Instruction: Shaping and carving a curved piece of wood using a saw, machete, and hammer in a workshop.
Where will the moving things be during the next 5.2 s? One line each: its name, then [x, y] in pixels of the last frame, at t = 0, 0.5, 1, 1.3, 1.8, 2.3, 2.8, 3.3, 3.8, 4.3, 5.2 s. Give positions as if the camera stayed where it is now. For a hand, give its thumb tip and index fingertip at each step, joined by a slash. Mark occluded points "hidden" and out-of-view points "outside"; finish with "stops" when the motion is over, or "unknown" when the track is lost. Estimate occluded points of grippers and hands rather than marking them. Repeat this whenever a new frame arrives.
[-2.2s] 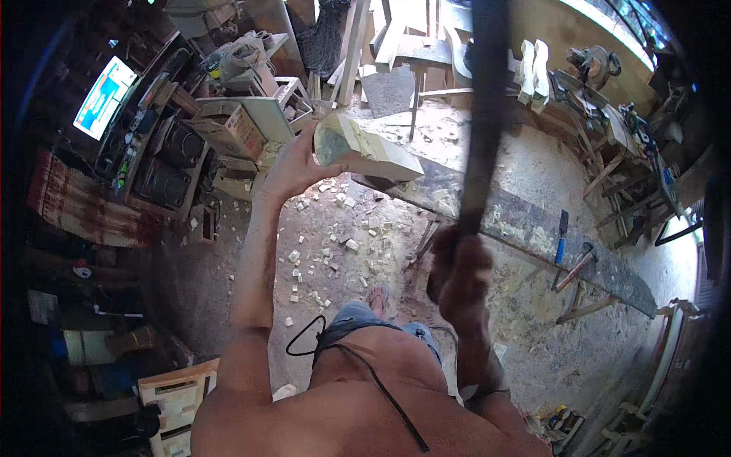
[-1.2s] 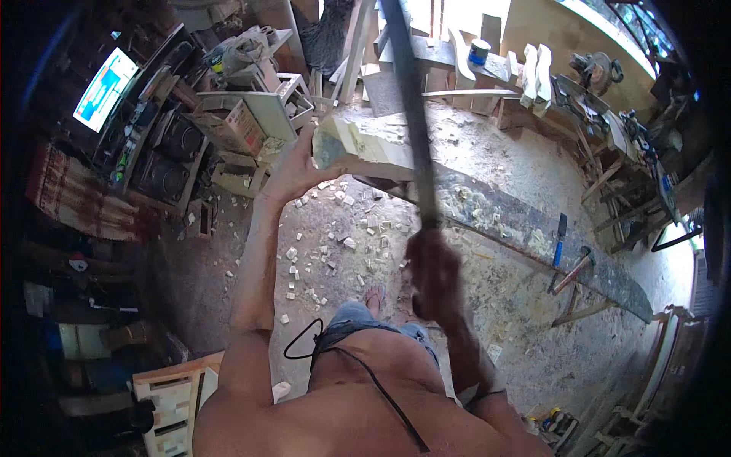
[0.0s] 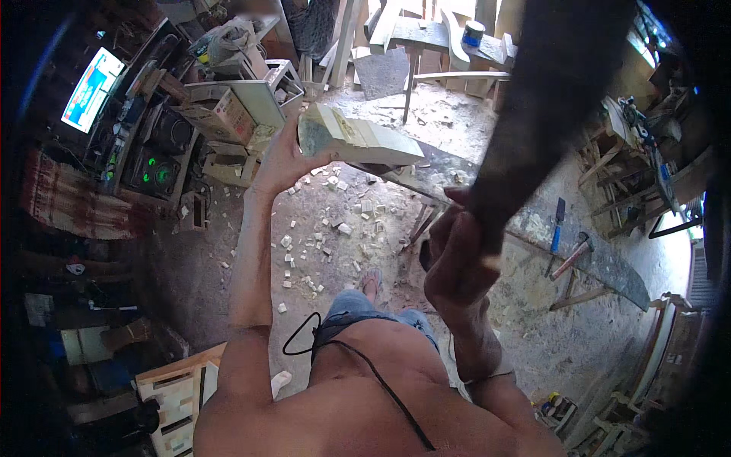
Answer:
curved pale wood piece: [358, 139] [358, 139] [355, 141] [358, 137] [355, 135] [365, 138] [371, 136] [364, 141] [414, 108] [422, 103] [444, 108]
machete: [544, 114] [384, 107] [358, 153] [436, 103] [401, 103] [364, 143] [383, 155] [468, 233] [469, 212] [490, 153] [593, 174]
left hand: [334, 156]/[310, 112] [334, 156]/[308, 113] [330, 157]/[307, 115] [337, 152]/[317, 109] [336, 148]/[311, 105] [334, 148]/[313, 106] [337, 148]/[317, 110] [306, 114]/[293, 95] [386, 50]/[369, 39] [378, 40]/[391, 39] [422, 47]/[420, 50]
right hand: [435, 221]/[436, 197] [411, 215]/[404, 210] [393, 233]/[388, 230] [412, 222]/[411, 207] [420, 205]/[421, 184] [392, 218]/[389, 216] [409, 226]/[409, 222] [468, 272]/[469, 276] [463, 264]/[453, 274] [480, 215]/[455, 236] [531, 200]/[497, 209]

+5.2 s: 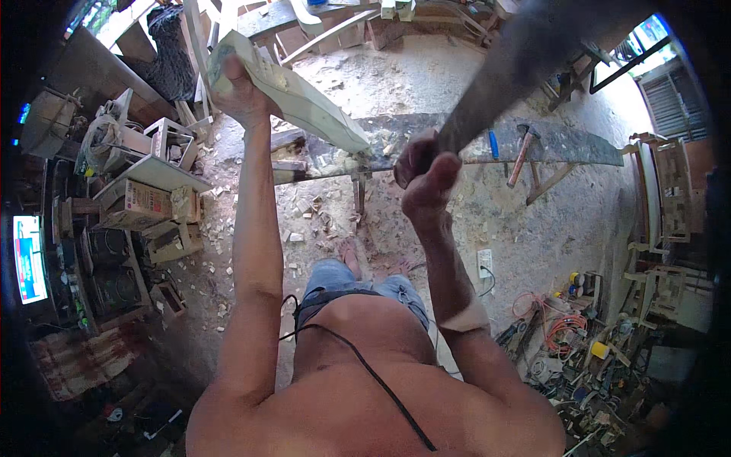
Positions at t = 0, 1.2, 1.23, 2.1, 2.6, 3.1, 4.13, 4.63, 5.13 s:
curved pale wood piece: [294, 97] [295, 97] [296, 96] [300, 95] [303, 95] [304, 91] [302, 92] [309, 92] [310, 88]
machete: [503, 80] [360, 114] [366, 98] [510, 89] [363, 142] [366, 149] [378, 106] [370, 154] [423, 114]
left hand: [231, 55]/[239, 52] [252, 49]/[248, 44] [250, 49]/[247, 44] [246, 52]/[249, 47] [254, 52]/[250, 48] [275, 54]/[252, 44] [250, 47]/[249, 41] [266, 51]/[256, 45] [276, 49]/[257, 39]
right hand: [435, 149]/[404, 173] [380, 188]/[380, 210] [383, 176]/[382, 207] [460, 167]/[420, 168] [382, 196]/[375, 228] [376, 211]/[376, 222] [394, 181]/[389, 214] [370, 214]/[372, 222] [393, 192]/[385, 201]

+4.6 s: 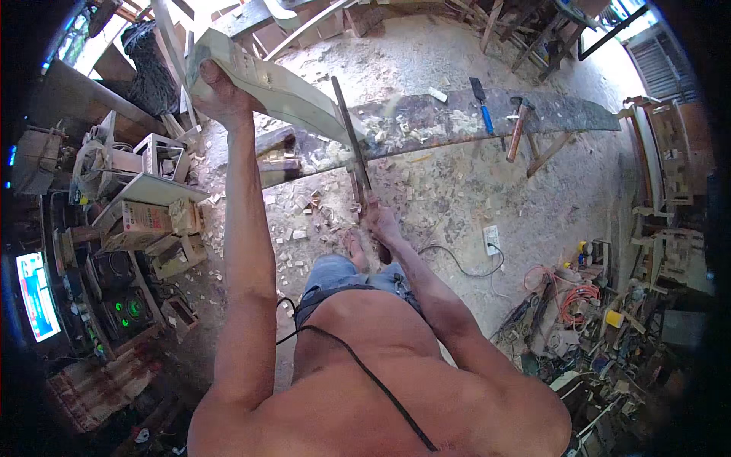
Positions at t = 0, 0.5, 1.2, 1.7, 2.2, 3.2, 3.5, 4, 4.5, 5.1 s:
curved pale wood piece: [280, 94] [279, 90] [273, 96] [274, 96] [271, 97] [269, 98] [272, 99] [293, 87] [410, 192] [407, 209]
machete: [355, 145] [403, 96] [374, 104] [375, 96] [352, 115] [369, 94] [349, 147] [366, 140] [406, 129] [418, 158]
left hand: [228, 61]/[217, 57] [237, 57]/[217, 50] [215, 57]/[214, 58] [233, 68]/[202, 63] [205, 70]/[207, 56] [219, 69]/[204, 67] [224, 71]/[203, 70] [245, 55]/[225, 53] [451, 265]/[448, 239] [355, 140]/[374, 148]
right hand: [365, 207]/[369, 214] [384, 182]/[378, 191] [375, 184]/[376, 195] [387, 161]/[388, 187] [373, 179]/[375, 211] [374, 172]/[373, 186] [367, 192]/[367, 221] [375, 195]/[375, 203] [443, 175]/[421, 177] [435, 218]/[431, 220]

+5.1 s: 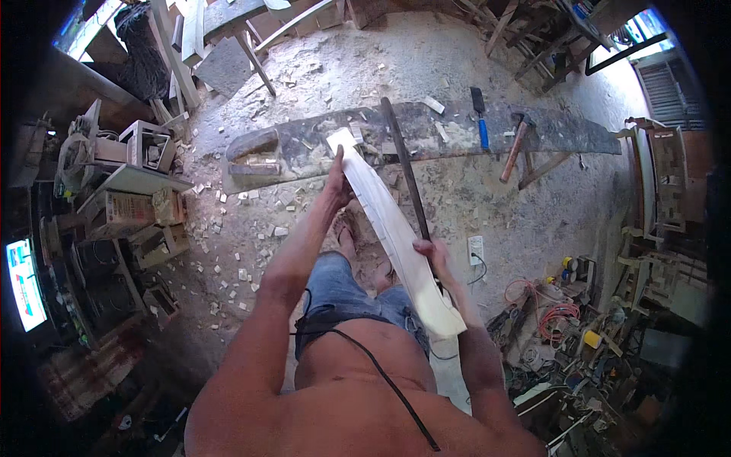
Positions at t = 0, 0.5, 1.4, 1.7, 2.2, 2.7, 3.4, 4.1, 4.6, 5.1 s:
curved pale wood piece: [392, 228] [211, 101] [215, 229] [209, 227] [204, 212] [201, 212] [213, 189] [213, 156] [207, 116] [194, 149]
machete: [409, 177] [429, 160] [246, 215] [226, 251] [220, 227] [251, 238] [408, 238] [349, 185] [336, 157] [264, 143]
left hand: [345, 148]/[364, 158] [168, 98]/[175, 75] [211, 262]/[163, 231] [202, 256]/[159, 231] [193, 242]/[153, 211] [180, 239]/[149, 213] [156, 216]/[138, 201] [159, 158]/[126, 147] [155, 88]/[126, 77] [118, 136]/[118, 124]
right hand: [419, 244]/[415, 242] [426, 228]/[430, 238] [327, 319]/[315, 306] [294, 318]/[300, 312] [282, 295]/[304, 302] [298, 348]/[302, 325] [416, 279]/[414, 295] [375, 234]/[381, 243] [355, 222]/[360, 230] [321, 234]/[309, 244]

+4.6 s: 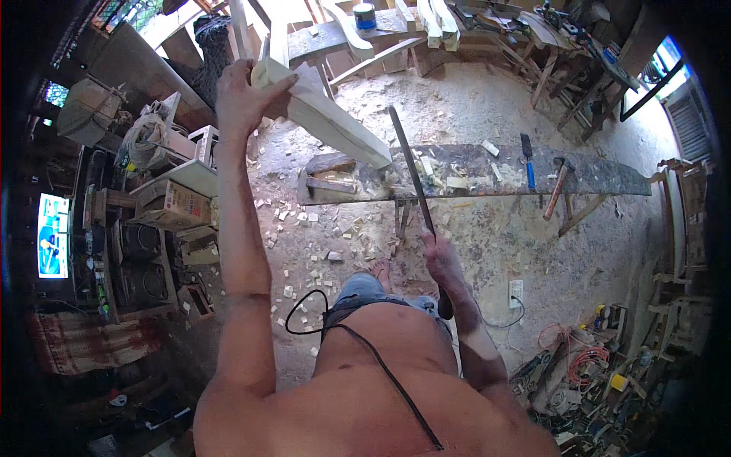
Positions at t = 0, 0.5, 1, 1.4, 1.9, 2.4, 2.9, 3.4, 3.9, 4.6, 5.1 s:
curved pale wood piece: [323, 117] [310, 139] [319, 141] [321, 138] [320, 139] [316, 138] [318, 135] [316, 137] [319, 132] [319, 130] [314, 132]
machete: [415, 177] [371, 148] [356, 161] [609, 135] [443, 89] [350, 128] [354, 153] [606, 121] [364, 117] [377, 107] [358, 162]
left hand: [285, 79]/[255, 63] [244, 105]/[242, 98] [239, 99]/[246, 94] [247, 98]/[254, 93] [248, 97]/[251, 92] [248, 98]/[251, 93] [249, 91]/[253, 87] [247, 97]/[251, 89] [252, 94]/[253, 86] [253, 91]/[255, 86] [248, 99]/[250, 93]
right hand: [426, 233]/[427, 245] [408, 229]/[391, 241] [395, 224]/[402, 248] [524, 224]/[450, 223] [440, 193]/[422, 216] [400, 210]/[396, 242] [394, 218]/[404, 245] [565, 188]/[467, 160] [414, 201]/[407, 236] [414, 188]/[406, 220] [394, 227]/[398, 253]

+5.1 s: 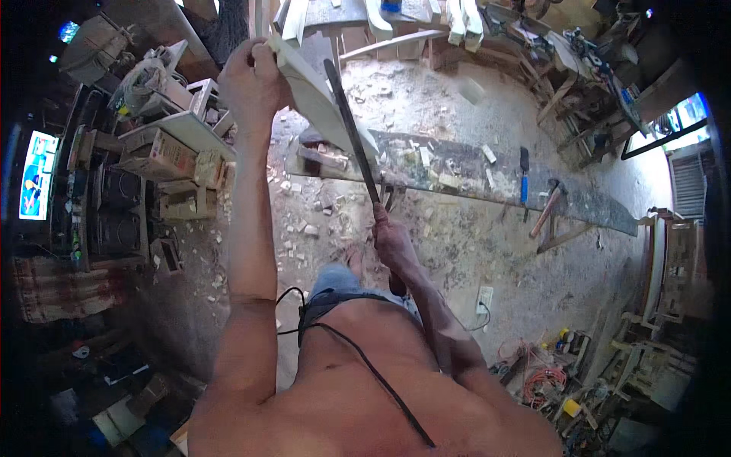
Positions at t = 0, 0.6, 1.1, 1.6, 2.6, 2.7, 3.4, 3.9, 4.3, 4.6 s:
machete: [356, 142] [358, 135] [392, 132] [597, 134] [553, 148] [353, 144] [416, 162] [359, 115] [398, 163] [352, 151]
left hand: [262, 54]/[264, 48] [273, 39]/[272, 34] [284, 33]/[283, 28] [268, 44]/[272, 38] [268, 44]/[269, 37] [265, 50]/[266, 41] [264, 46]/[268, 40] [255, 49]/[260, 43] [262, 43]/[267, 36] [257, 57]/[261, 49]
right hand: [380, 214]/[378, 241] [379, 208]/[379, 234] [385, 201]/[388, 209] [580, 231]/[488, 154] [449, 209]/[419, 199] [388, 213]/[382, 230] [394, 195]/[379, 201] [384, 195]/[379, 233] [374, 213]/[380, 218] [372, 213]/[367, 244]

